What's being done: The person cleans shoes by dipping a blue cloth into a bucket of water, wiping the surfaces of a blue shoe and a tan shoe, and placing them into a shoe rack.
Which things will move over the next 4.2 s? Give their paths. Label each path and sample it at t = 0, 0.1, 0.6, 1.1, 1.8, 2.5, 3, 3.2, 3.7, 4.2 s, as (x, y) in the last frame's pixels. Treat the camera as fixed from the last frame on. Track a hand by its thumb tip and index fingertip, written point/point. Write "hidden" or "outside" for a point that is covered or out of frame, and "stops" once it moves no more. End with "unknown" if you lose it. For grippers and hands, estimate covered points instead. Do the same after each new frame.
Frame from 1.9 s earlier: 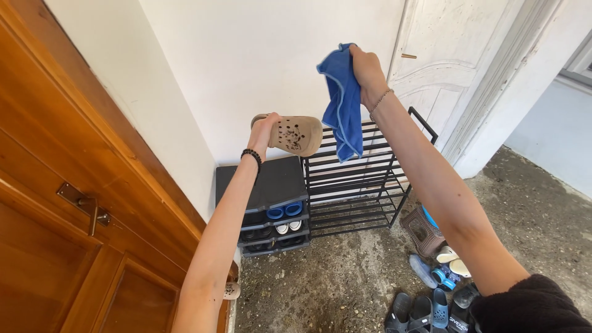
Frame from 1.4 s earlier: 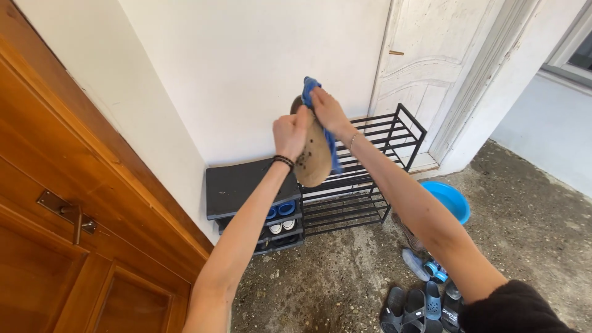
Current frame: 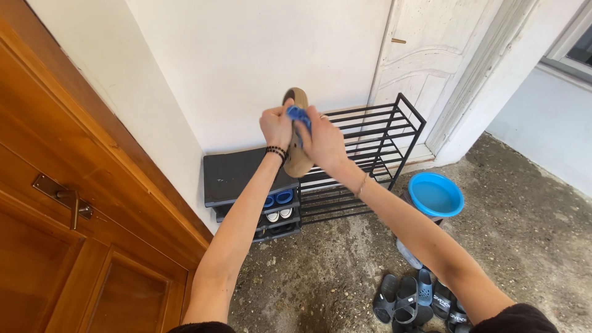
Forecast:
tan clog with black print: (296, 137) (303, 145) (295, 137) (289, 125) (277, 120) (283, 91) (300, 102) (304, 81) (298, 94) (286, 82)
blue cloth: (299, 117) (308, 93) (303, 101) (297, 111) (292, 119) (300, 84) (307, 64) (310, 103) (312, 58) (321, 140)
left hand: (289, 101)/(293, 123) (296, 106)/(293, 130) (289, 100)/(286, 126) (278, 91)/(277, 115) (265, 91)/(271, 110) (278, 80)/(279, 92) (286, 88)/(277, 99) (283, 86)/(278, 94) (280, 90)/(278, 96) (268, 86)/(272, 85)
right hand: (294, 125)/(304, 119) (305, 97)/(311, 95) (299, 105)/(307, 101) (293, 113)/(298, 113) (286, 124)/(290, 122) (294, 94)/(297, 88) (307, 65)/(309, 59) (309, 112)/(311, 104) (315, 60)/(315, 50) (315, 144)/(318, 139)

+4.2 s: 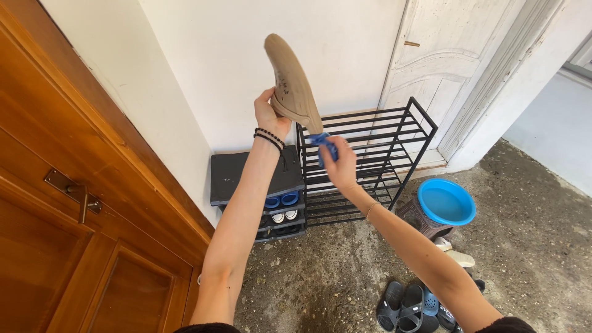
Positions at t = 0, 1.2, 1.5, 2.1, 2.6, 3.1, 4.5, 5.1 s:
tan clog with black print: (292, 85) (305, 133) (287, 127) (279, 115) (298, 127) (290, 120) (261, 148) (241, 202)
blue cloth: (325, 145) (307, 96) (303, 118) (327, 108) (350, 102) (332, 104) (284, 183) (263, 237)
left hand: (273, 89)/(278, 89) (288, 91)/(291, 112) (268, 86)/(276, 103) (295, 90)/(292, 106) (284, 105)/(284, 120) (314, 102)/(307, 114) (264, 169)/(252, 170) (247, 229)/(236, 227)
right hand: (318, 149)/(322, 144) (305, 89)/(308, 85) (301, 116)/(301, 113) (324, 110)/(329, 96) (355, 76)/(348, 92) (335, 96)/(345, 103) (270, 168)/(273, 172) (247, 229)/(255, 230)

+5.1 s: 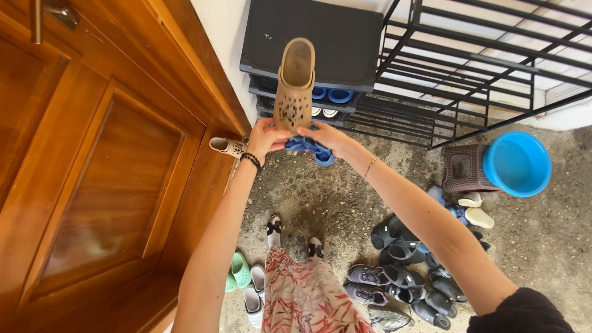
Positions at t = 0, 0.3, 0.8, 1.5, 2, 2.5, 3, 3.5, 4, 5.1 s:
tan clog with black print: (295, 88) (275, 119) (270, 100) (268, 82) (272, 85) hidden hidden hidden (276, 91) (276, 91)
tan clog with black print: (228, 147) (228, 147) (228, 147) (228, 147) (228, 147) (228, 147) (234, 150) (252, 151) (285, 127) outside
blue cloth: (311, 149) (295, 169) (287, 135) (283, 98) (286, 107) (261, 147) (253, 158) (269, 155) (308, 127) outside
left hand: (295, 133)/(278, 120) (281, 159)/(268, 150) (276, 124)/(264, 122) (274, 87)/(268, 91) (270, 87)/(270, 89) (247, 137)/(249, 138) (235, 159)/(229, 153) (257, 153)/(253, 156) (290, 118)/(285, 119) outside
right hand: (295, 132)/(302, 133) (281, 158)/(288, 159) (276, 123)/(282, 128) (277, 82)/(281, 92) (282, 96)/(280, 92) (255, 139)/(258, 138) (245, 153)/(250, 152) (269, 148)/(269, 150) (313, 121)/(305, 117) outside

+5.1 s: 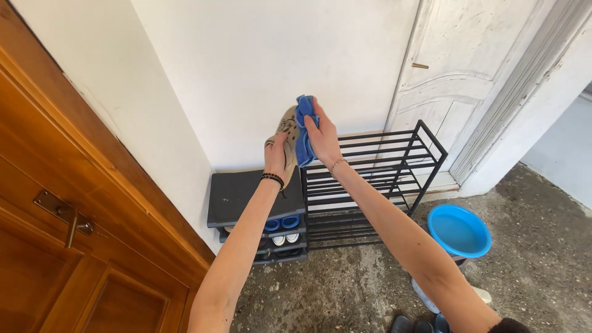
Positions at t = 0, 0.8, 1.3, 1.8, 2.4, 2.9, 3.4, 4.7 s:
tan clog with black print: (288, 139) (291, 134) (263, 144) (279, 133) (292, 121) (289, 130) (291, 138) (264, 155)
blue cloth: (304, 130) (300, 117) (294, 129) (287, 130) (299, 134) (293, 113) (301, 108) hidden
left hand: (296, 125)/(286, 133) (286, 108)/(299, 120) (283, 123)/(282, 149) (274, 126)/(283, 146) (281, 119)/(287, 129) (277, 117)/(281, 126) (278, 120)/(283, 127) (288, 125)/(291, 164)
right hand: (308, 118)/(313, 101) (293, 128)/(294, 114) (286, 88)/(296, 95) (281, 139)/(283, 134) (292, 145)/(292, 142) (289, 127)/(288, 124) (296, 85)/(301, 83) (304, 129)/(312, 133)

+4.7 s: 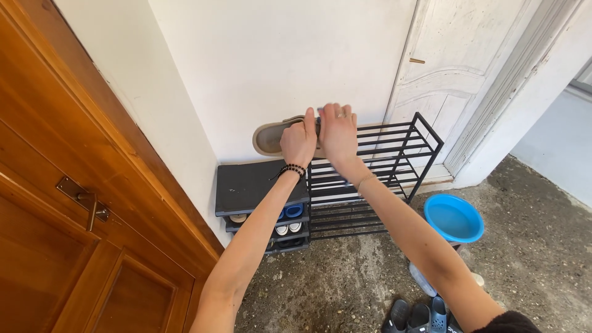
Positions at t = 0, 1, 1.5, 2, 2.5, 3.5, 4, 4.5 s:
tan clog with black print: (285, 136) (306, 138) (299, 135) (318, 163) (302, 148) (287, 129) (303, 146) (300, 129)
blue cloth: hidden (331, 138) (326, 133) (316, 112) (312, 137) (318, 162) (323, 136) (311, 114)
left hand: (309, 107)/(310, 143) (311, 128)/(296, 152) (291, 108)/(287, 134) (313, 121)/(307, 149) (297, 112)/(291, 138) (266, 108)/(272, 127) (286, 120)/(288, 139) (280, 125)/(289, 137)
right hand: (319, 113)/(326, 117) (329, 101)/(330, 113) (334, 95)/(335, 99) (316, 90)/(316, 90) (310, 114)/(315, 115) (317, 150)/(315, 148) (328, 103)/(318, 118) (324, 111)/(313, 123)

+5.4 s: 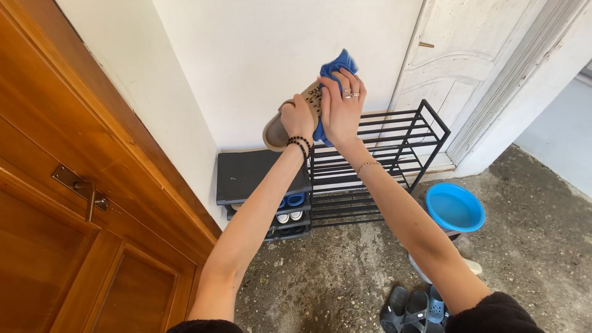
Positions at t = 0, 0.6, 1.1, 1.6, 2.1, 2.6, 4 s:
tan clog with black print: (303, 109) (300, 114) (285, 105) (293, 112) (313, 155) (311, 137) (282, 116)
blue cloth: (335, 79) (345, 103) (327, 125) (355, 111) (327, 120) (350, 113) (304, 170)
left hand: (295, 96)/(304, 111) (283, 103)/(290, 116) (310, 95)/(308, 106) (293, 117)/(285, 106) (321, 110)/(313, 136) (312, 102)/(313, 113) (261, 91)/(269, 110)
right hand: (325, 87)/(320, 76) (369, 60)/(365, 71) (333, 85)/(338, 92) (354, 67)/(362, 92) (329, 96)/(317, 94) (318, 96)/(311, 99) (302, 158)/(295, 159)

